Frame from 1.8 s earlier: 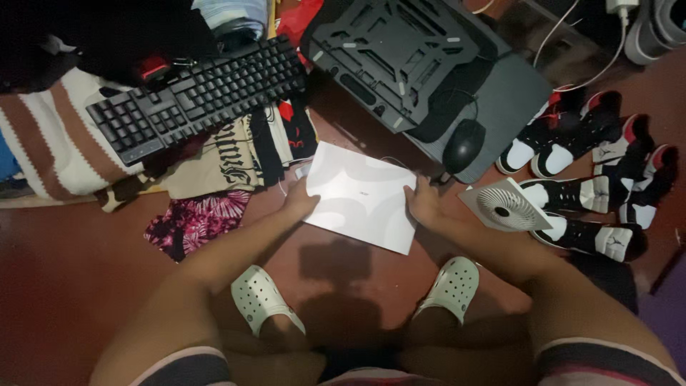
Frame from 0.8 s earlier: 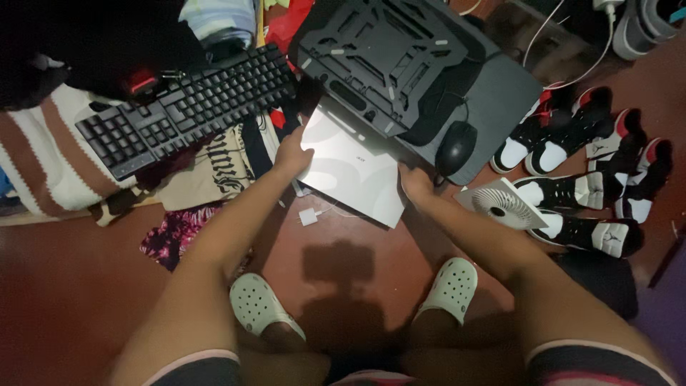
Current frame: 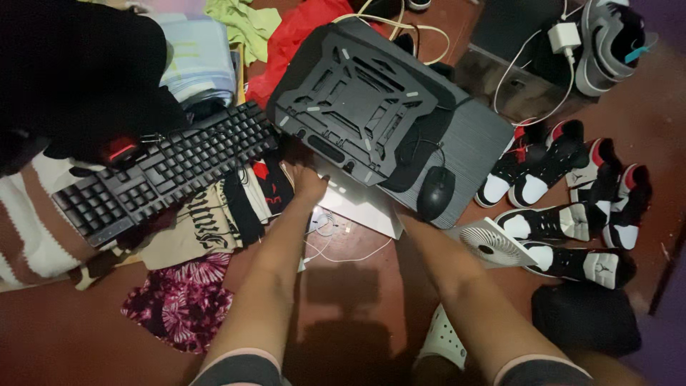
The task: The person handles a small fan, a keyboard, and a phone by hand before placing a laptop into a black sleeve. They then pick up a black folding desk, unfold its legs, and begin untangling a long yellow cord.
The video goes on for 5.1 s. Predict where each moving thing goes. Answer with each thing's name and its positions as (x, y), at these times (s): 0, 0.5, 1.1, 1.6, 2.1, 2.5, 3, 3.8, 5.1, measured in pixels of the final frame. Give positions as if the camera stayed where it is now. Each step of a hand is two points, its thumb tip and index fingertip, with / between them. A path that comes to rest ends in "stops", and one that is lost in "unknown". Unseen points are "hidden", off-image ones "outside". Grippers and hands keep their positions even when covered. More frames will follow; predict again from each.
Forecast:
silver laptop: (359, 197) (360, 198) (359, 197) (370, 210) stops
black plastic laptop stand: (354, 105) (354, 105) (354, 105) (354, 105) (359, 102) (342, 117) (320, 130) (323, 112) (274, 116)
left hand: (330, 176)/(311, 155) (331, 175)/(310, 156) (325, 169)/(322, 162) (342, 143)/(338, 143) (334, 129)/(321, 129) (297, 142)/(287, 139) (270, 152)/(260, 147) (277, 156)/(266, 152) (194, 129)/(196, 129)
right hand: (376, 180)/(383, 188) (371, 183)/(378, 188) (355, 210)/(369, 206) (375, 140)/(376, 140) (409, 108)/(417, 102) (399, 100)/(411, 83) (415, 118)/(409, 122) (381, 70)/(371, 74) (357, 81)/(354, 45)

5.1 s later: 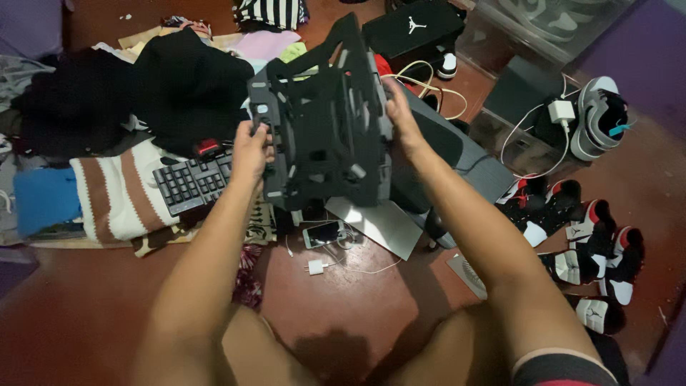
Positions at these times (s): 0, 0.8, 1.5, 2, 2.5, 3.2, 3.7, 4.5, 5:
black plastic laptop stand: (322, 127) (344, 128) (343, 121) (350, 125) (350, 126) (359, 131) (360, 130) (364, 136) (365, 140)
left hand: (266, 127)/(266, 128) (315, 139)/(299, 137) (313, 136)/(306, 130) (319, 137)/(308, 128) (318, 138)/(305, 124) (332, 149)/(316, 135) (332, 151)/(319, 134) (335, 154)/(323, 124) (337, 157)/(324, 129)
right hand: (387, 106)/(386, 85) (383, 126)/(364, 130) (388, 122)/(405, 91) (411, 101)/(401, 106) (399, 110)/(396, 105) (404, 93)/(414, 74) (421, 95)/(429, 87) (427, 105)/(437, 96) (429, 110)/(438, 100)

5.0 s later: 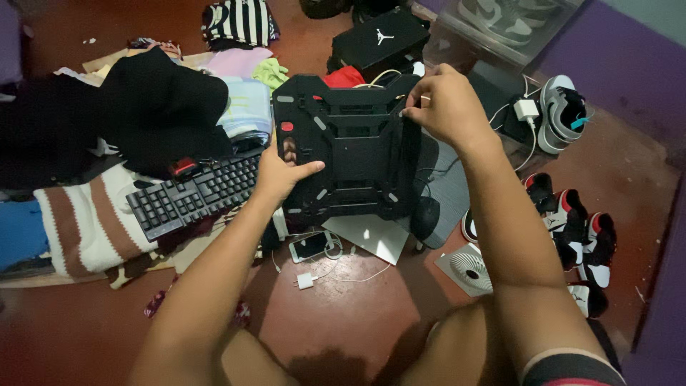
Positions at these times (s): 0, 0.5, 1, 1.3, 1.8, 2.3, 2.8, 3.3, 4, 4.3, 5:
black plastic laptop stand: (346, 148) (346, 150) (342, 128) (329, 135) (324, 161) (193, 142) (190, 140) (189, 148) (173, 157) stops
black laptop sleeve: (390, 193) (390, 193) (390, 193) (390, 193) (390, 193) (390, 193) (390, 193) (390, 193) (367, 142) (375, 136) (328, 137)
left hand: (320, 167)/(304, 140) (316, 166)/(299, 137) (319, 139)/(276, 94) (350, 162)/(348, 110) (334, 158)/(307, 98) (172, 135)/(140, 145) (178, 163)/(118, 142) (182, 167)/(116, 148) (322, 165)/(317, 145) (350, 164)/(338, 144) (286, 128)/(300, 112)
right hand: (406, 115)/(413, 104) (404, 115)/(411, 77) (389, 97)/(388, 88) (376, 101)/(374, 90) (350, 121)/(349, 108) (256, 140)/(276, 103) (240, 143)/(253, 127) (235, 157)/(254, 134) (355, 160)/(356, 138) (397, 159)/(390, 145) (408, 145)/(402, 135)

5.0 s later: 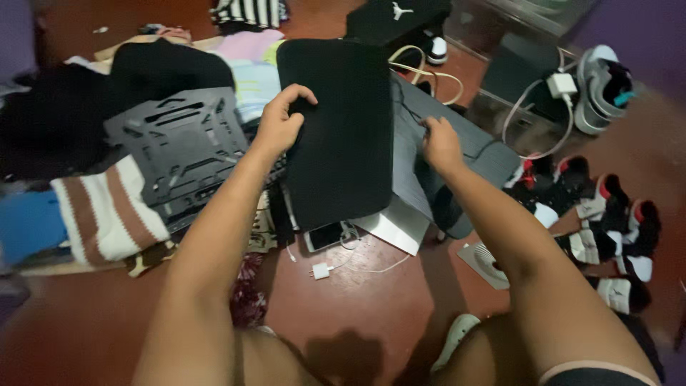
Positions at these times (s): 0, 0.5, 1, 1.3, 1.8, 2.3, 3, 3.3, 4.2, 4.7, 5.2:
black laptop sleeve: (336, 131) (309, 115) (349, 95) (335, 81) (342, 77) (347, 92) (338, 144) (324, 141) (357, 164) (323, 147) (318, 168)
left hand: (296, 120)/(311, 102) (250, 116)/(255, 73) (338, 118)/(327, 87) (257, 87)/(262, 79) (245, 76)/(238, 57) (359, 120)/(356, 79) (314, 78)/(309, 62) (341, 109)/(333, 78) (348, 112)/(341, 93) (240, 64)/(238, 63) (340, 110)/(329, 103)
right hand: (428, 135)/(422, 124) (360, 116)/(370, 93) (340, 108)/(340, 89) (406, 88)/(419, 61) (436, 80)/(448, 62) (376, 93)/(404, 29) (403, 102)/(388, 66) (342, 104)/(345, 90) (361, 82)/(364, 78) (404, 103)/(402, 99) (390, 101)/(388, 99)

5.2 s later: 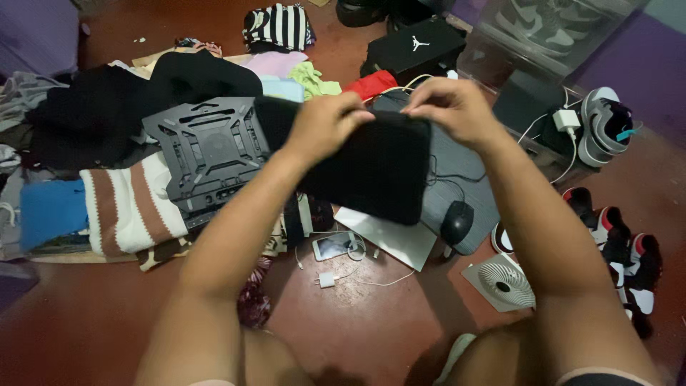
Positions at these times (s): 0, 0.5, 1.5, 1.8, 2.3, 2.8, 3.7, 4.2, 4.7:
black laptop sleeve: (354, 161) (383, 174) (286, 108) (221, 116) (210, 126) (213, 131) stops
black wired mouse: (457, 222) (457, 222) (457, 222) (457, 222) (457, 222) (450, 211) (438, 190) (450, 190) (364, 164)
left hand: (369, 116)/(360, 110) (389, 125)/(382, 116) (249, 138)/(242, 117) (184, 133)/(148, 108) (259, 154)/(247, 116) (390, 159)/(397, 122) (409, 126)/(403, 122) (382, 78)/(384, 73) (403, 70)/(407, 70)
right hand: (414, 112)/(412, 110) (400, 116)/(399, 113) (333, 116)/(339, 99) (285, 150)/(292, 107) (285, 158)/(285, 124) (395, 152)/(404, 124) (456, 109)/(448, 109) (416, 105)/(408, 109) (361, 118)/(356, 113)

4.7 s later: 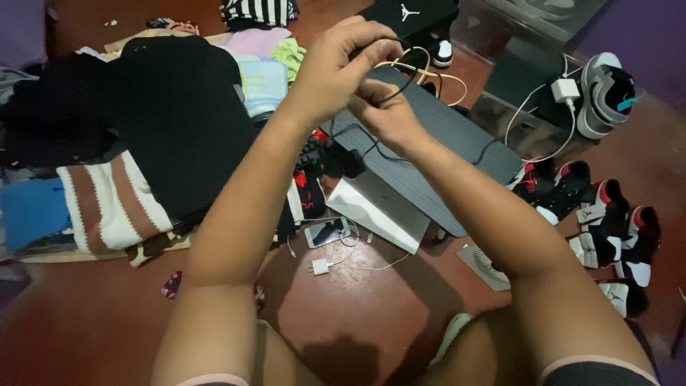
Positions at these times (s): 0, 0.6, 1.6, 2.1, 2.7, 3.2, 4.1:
black wired mouse: (343, 161) (405, 150) (220, 156) (233, 163) stops
thin black cable: (402, 160) (402, 160) (402, 160) (402, 160) (407, 151) (455, 163) (507, 129)
left hand: (387, 49)/(393, 47) (382, 151)/(394, 136) (195, 108)/(187, 109) (214, 114)/(158, 78) (232, 118)/(245, 87) (352, 134)/(345, 114) (487, 125)/(486, 129)
right hand: (345, 103)/(339, 98) (453, 6)/(434, 30) (248, 118)/(263, 107) (246, 149)/(276, 100) (337, 136)/(334, 122) (369, 151)/(368, 147) (498, 151)/(499, 127)

